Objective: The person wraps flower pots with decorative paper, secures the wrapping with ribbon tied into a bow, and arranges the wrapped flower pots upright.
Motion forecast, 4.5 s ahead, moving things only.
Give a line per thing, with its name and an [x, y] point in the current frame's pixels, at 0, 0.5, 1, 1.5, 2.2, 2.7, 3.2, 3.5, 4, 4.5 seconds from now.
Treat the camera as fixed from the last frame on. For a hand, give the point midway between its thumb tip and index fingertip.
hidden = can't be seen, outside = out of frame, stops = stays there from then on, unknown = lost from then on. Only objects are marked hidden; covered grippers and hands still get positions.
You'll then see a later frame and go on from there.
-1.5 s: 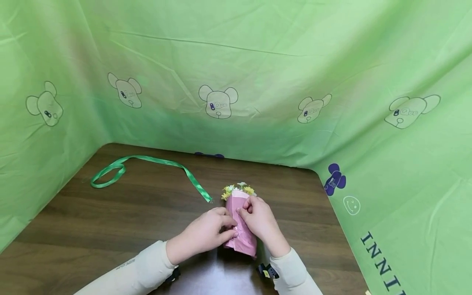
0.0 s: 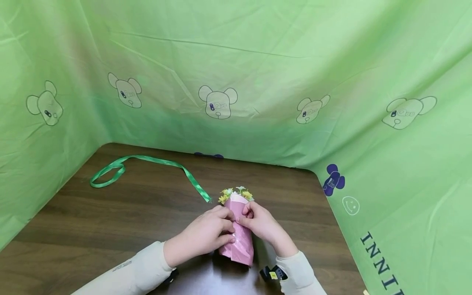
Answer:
flower pot wrapped in pink paper: [237, 225] [240, 226] [238, 224] [234, 222] [233, 222] [231, 223] [226, 225] stops
green satin ribbon: [137, 157] [137, 157] [137, 157] [137, 157] [137, 157] [137, 157] [137, 157] [139, 157] [140, 157] [145, 166]
left hand: [239, 240] [239, 239] [237, 238] [232, 239] [233, 231] [232, 230] [221, 214] [201, 182] [198, 188] [214, 166]
right hand: [246, 219] [248, 211] [227, 190] [221, 191] [224, 187] [234, 212] [234, 220] stops

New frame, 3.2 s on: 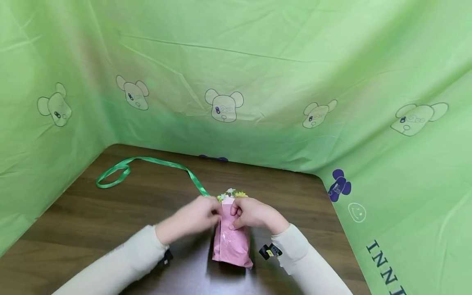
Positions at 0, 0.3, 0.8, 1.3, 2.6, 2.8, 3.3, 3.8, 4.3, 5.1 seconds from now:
green satin ribbon: [143, 158] [145, 159] [145, 159] [151, 168] [224, 191] [224, 191] [224, 191] [224, 191] [206, 184] [217, 187]
left hand: [225, 218] [205, 184] [202, 191] [219, 169] [263, 180] [240, 188] [236, 230] [232, 239] stops
right hand: [238, 224] [237, 224] [237, 224] [234, 225] [231, 225] [231, 225] [232, 223] [254, 214] [280, 223] [303, 218]

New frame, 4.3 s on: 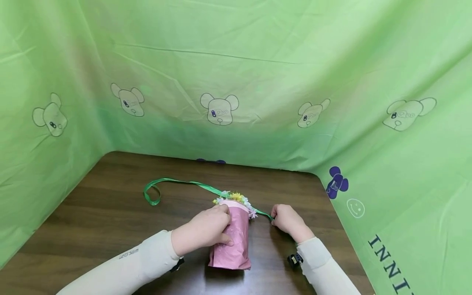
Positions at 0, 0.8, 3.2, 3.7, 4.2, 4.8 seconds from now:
green satin ribbon: [205, 186] [215, 190] [209, 200] stops
left hand: [232, 241] [233, 241] [118, 210] [184, 210] [224, 230] [228, 233]
right hand: [280, 222] [303, 216] [234, 233] [233, 233] [235, 232] [249, 234]

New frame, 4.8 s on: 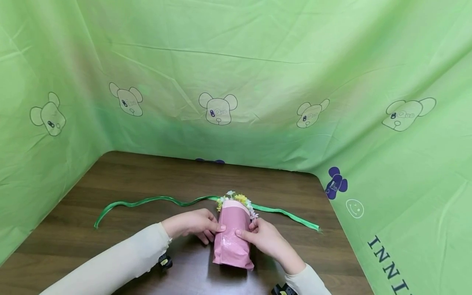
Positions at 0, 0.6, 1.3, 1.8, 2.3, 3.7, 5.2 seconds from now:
flower pot wrapped in pink paper: [233, 231] [237, 232] [210, 191] [208, 191] [208, 191] [223, 214] [220, 213]
green satin ribbon: [208, 197] [208, 197] [208, 197] [208, 197] [208, 197] [182, 203] [202, 213]
left hand: [226, 234] [232, 234] [207, 195] [206, 195] [205, 195] [220, 215] [132, 203]
right hand: [247, 234] [249, 236] [223, 198] [218, 197] [220, 196] [239, 221] [225, 217]

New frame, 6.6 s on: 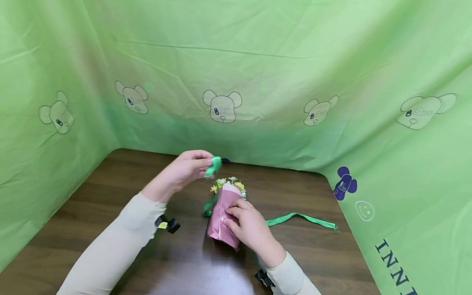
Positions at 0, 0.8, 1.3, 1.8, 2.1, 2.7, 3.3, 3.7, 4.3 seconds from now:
green satin ribbon: [207, 211] [225, 199] stops
left hand: [217, 163] [282, 176] [219, 200] [228, 217] [228, 218] [229, 220] stops
right hand: [228, 217] [228, 217] [229, 218] [229, 218] [229, 218] [270, 206] [305, 218] [305, 216] [294, 183]

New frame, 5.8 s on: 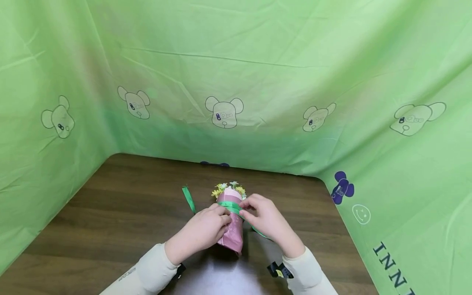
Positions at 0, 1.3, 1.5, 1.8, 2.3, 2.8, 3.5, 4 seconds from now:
left hand: [234, 226] [227, 215] [227, 218] [225, 219] [225, 213] [232, 218] [231, 216] [229, 216]
right hand: [243, 211] [238, 221] [239, 222] [242, 222] [244, 216] [243, 210] stops

